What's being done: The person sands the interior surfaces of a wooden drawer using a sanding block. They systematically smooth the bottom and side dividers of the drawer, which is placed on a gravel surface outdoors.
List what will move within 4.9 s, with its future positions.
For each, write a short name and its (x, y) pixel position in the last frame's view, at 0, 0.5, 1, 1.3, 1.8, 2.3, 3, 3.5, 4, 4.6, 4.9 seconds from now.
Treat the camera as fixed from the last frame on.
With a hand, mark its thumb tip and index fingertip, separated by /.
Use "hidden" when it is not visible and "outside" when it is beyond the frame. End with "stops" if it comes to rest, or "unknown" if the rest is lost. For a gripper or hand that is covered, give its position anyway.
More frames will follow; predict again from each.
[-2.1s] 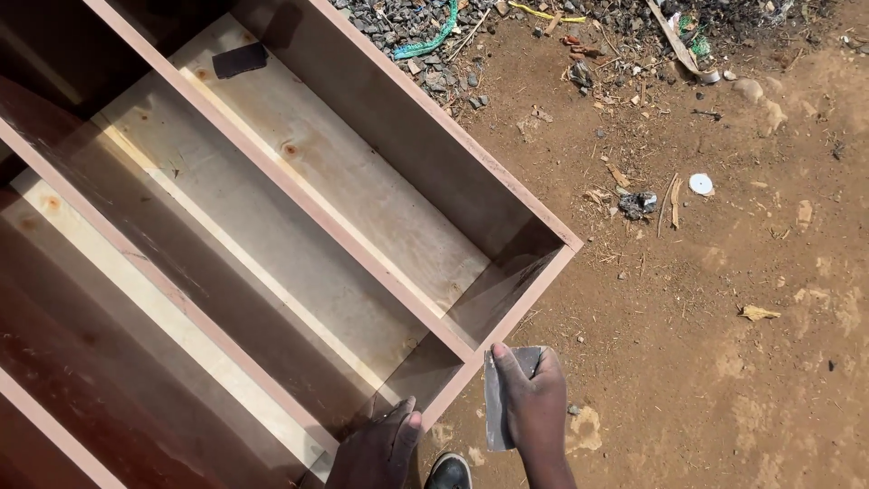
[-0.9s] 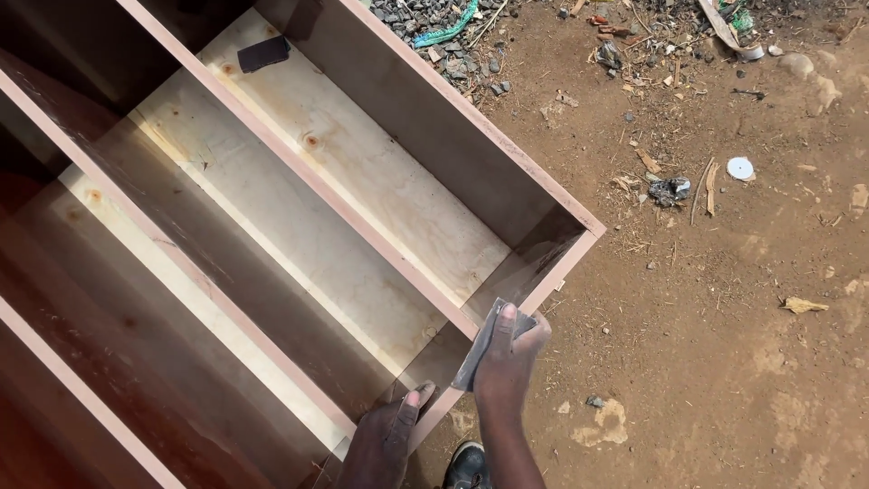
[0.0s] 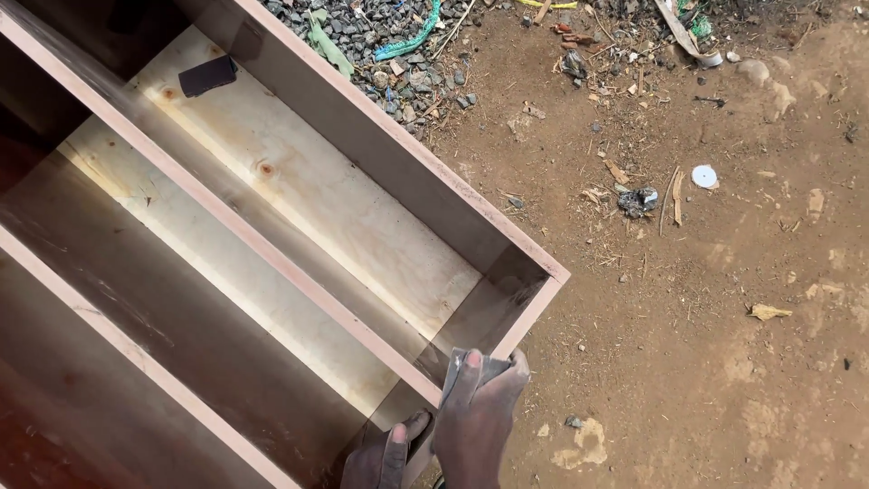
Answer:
folded grey sandpaper: (468, 374) (411, 455) outside outside (377, 472) outside outside outside (382, 485) outside outside
left hand: (397, 430)/(428, 416) (321, 446)/(412, 454) outside outside outside outside outside/(372, 488) (290, 484)/outside outside outside outside
right hand: (478, 355)/(511, 351) (415, 436)/(461, 427) outside outside outside/(363, 461) outside outside outside/(396, 479) outside/(434, 470) outside outside

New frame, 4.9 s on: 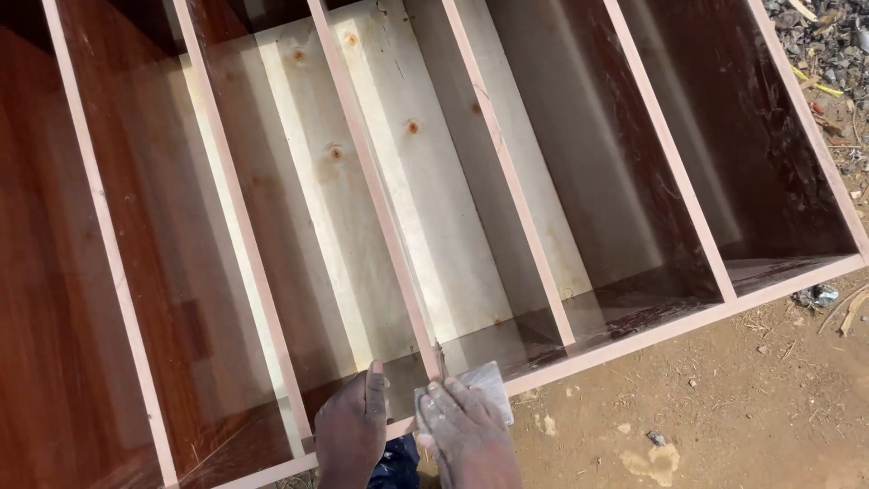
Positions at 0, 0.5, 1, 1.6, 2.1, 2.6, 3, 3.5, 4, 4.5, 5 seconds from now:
folded grey sandpaper: (468, 399) (458, 399) (516, 405) (503, 376) (480, 388) (449, 305) (424, 351) (421, 310) (429, 341) (418, 313) (417, 286)
left hand: (380, 365)/(389, 393) (363, 363)/(390, 387) (408, 356)/(461, 384) (463, 296)/(507, 364) (445, 316)/(493, 366) (399, 354)/(422, 363) (388, 350)/(403, 355) (379, 349)/(391, 366) (369, 342)/(383, 371) (348, 356)/(371, 380) (361, 353)/(379, 374)
right hand: (444, 420)/(443, 382) (444, 434)/(431, 400) (562, 388)/(564, 374) (586, 353)/(589, 367) (479, 363)/(533, 387) (427, 328)/(456, 304) (426, 362)/(426, 332) (405, 345)/(437, 319) (423, 365)/(453, 333) (424, 322)/(431, 312) (440, 305)/(412, 327)

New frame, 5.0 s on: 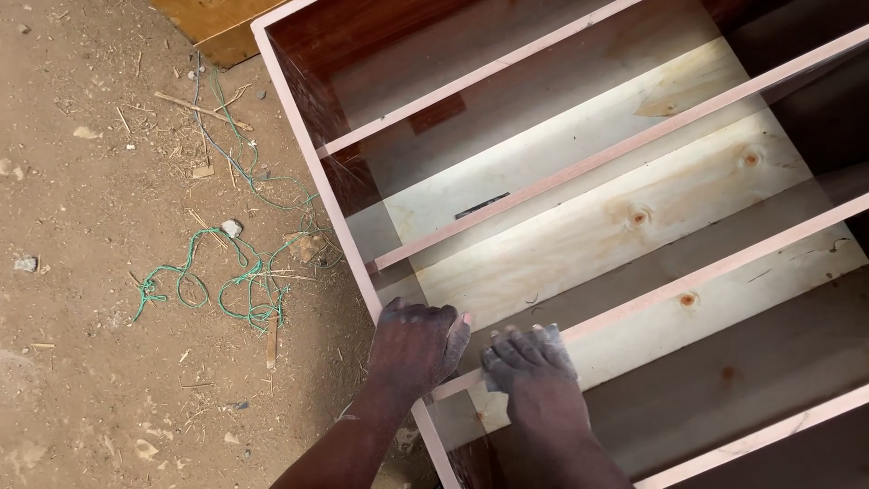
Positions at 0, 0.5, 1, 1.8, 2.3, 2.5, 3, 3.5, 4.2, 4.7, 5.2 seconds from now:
folded grey sandpaper: (536, 356) (526, 363) (491, 379) (500, 389) (493, 390) (498, 391) (475, 398) (518, 385) (474, 386) (521, 344) (540, 344)
left hand: (468, 319)/(446, 338) (481, 341)/(456, 355) (477, 338)/(450, 360) (474, 336)/(451, 357) (480, 336)/(452, 357) (478, 337)/(453, 358) (478, 339)/(452, 359) (478, 335)/(452, 357) (478, 332)/(452, 355) (462, 338)/(452, 348) (468, 335)/(453, 348)
right hand: (520, 386)/(489, 355) (524, 391)/(494, 350) (472, 420)/(446, 406) (470, 380)/(493, 389) (466, 376)/(499, 383) (473, 377)/(508, 409) (448, 402)/(476, 421) (477, 374)/(519, 411) (448, 393)/(484, 408) (572, 342)/(539, 342) (589, 345)/(538, 307)

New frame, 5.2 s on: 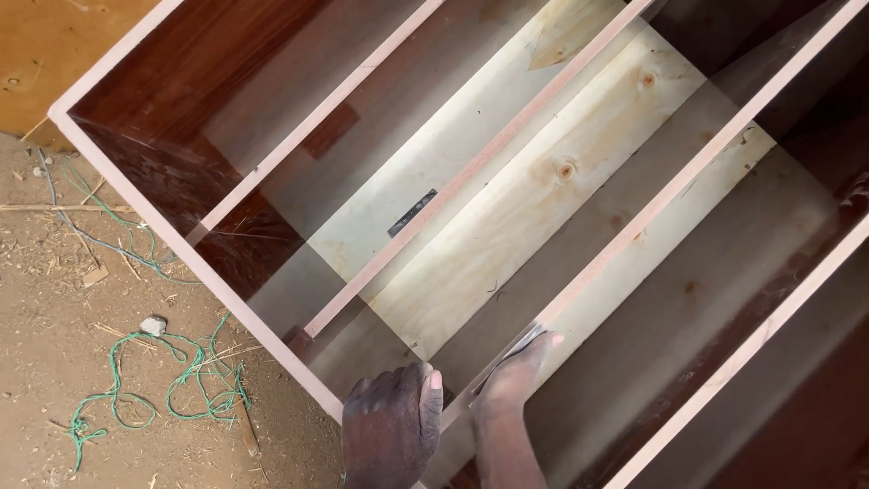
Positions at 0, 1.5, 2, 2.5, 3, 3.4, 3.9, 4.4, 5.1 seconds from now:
folded grey sandpaper: (512, 352) (586, 269) (586, 274) (492, 358) (449, 424) (455, 403) (475, 415) (588, 291) (542, 306)
left hand: (435, 374)/(425, 391) (440, 357)/(427, 380) (389, 314)/(426, 327) (383, 298)/(426, 328) (450, 319)/(460, 364) (459, 333)/(460, 360) (450, 335)/(477, 365) (468, 299)/(510, 328) (507, 219)/(538, 295)
right hand: (560, 336)/(498, 312) (586, 267)/(583, 258) (518, 335)/(506, 305) (493, 398)/(457, 369) (427, 424)/(466, 398) (425, 423)/(465, 406) (453, 399)/(493, 396) (564, 276)/(588, 297) (574, 274)/(584, 284)

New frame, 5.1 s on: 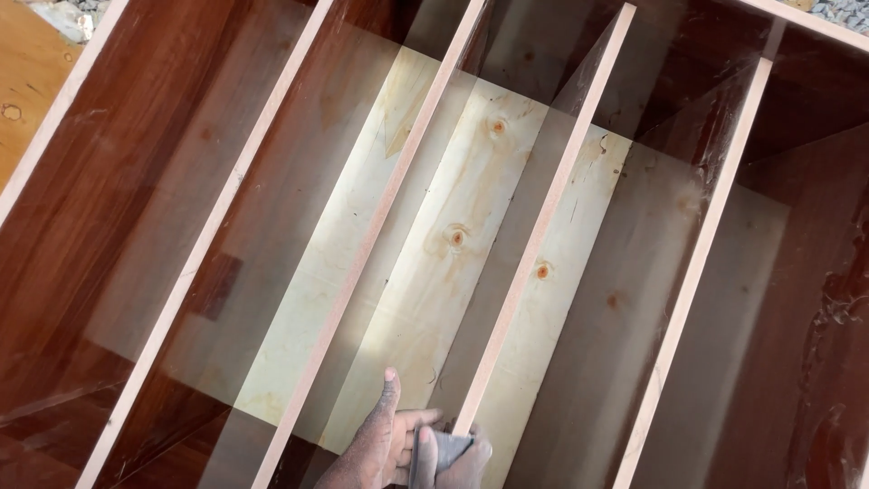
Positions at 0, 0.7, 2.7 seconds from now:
folded grey sandpaper: (441, 452) (504, 288) (517, 308)
left hand: (384, 369)/(450, 414) (422, 315)/(467, 370) (515, 270)/(514, 306)
right hand: (459, 411)/(481, 399) (522, 269)/(519, 302) (517, 308)/(516, 334)

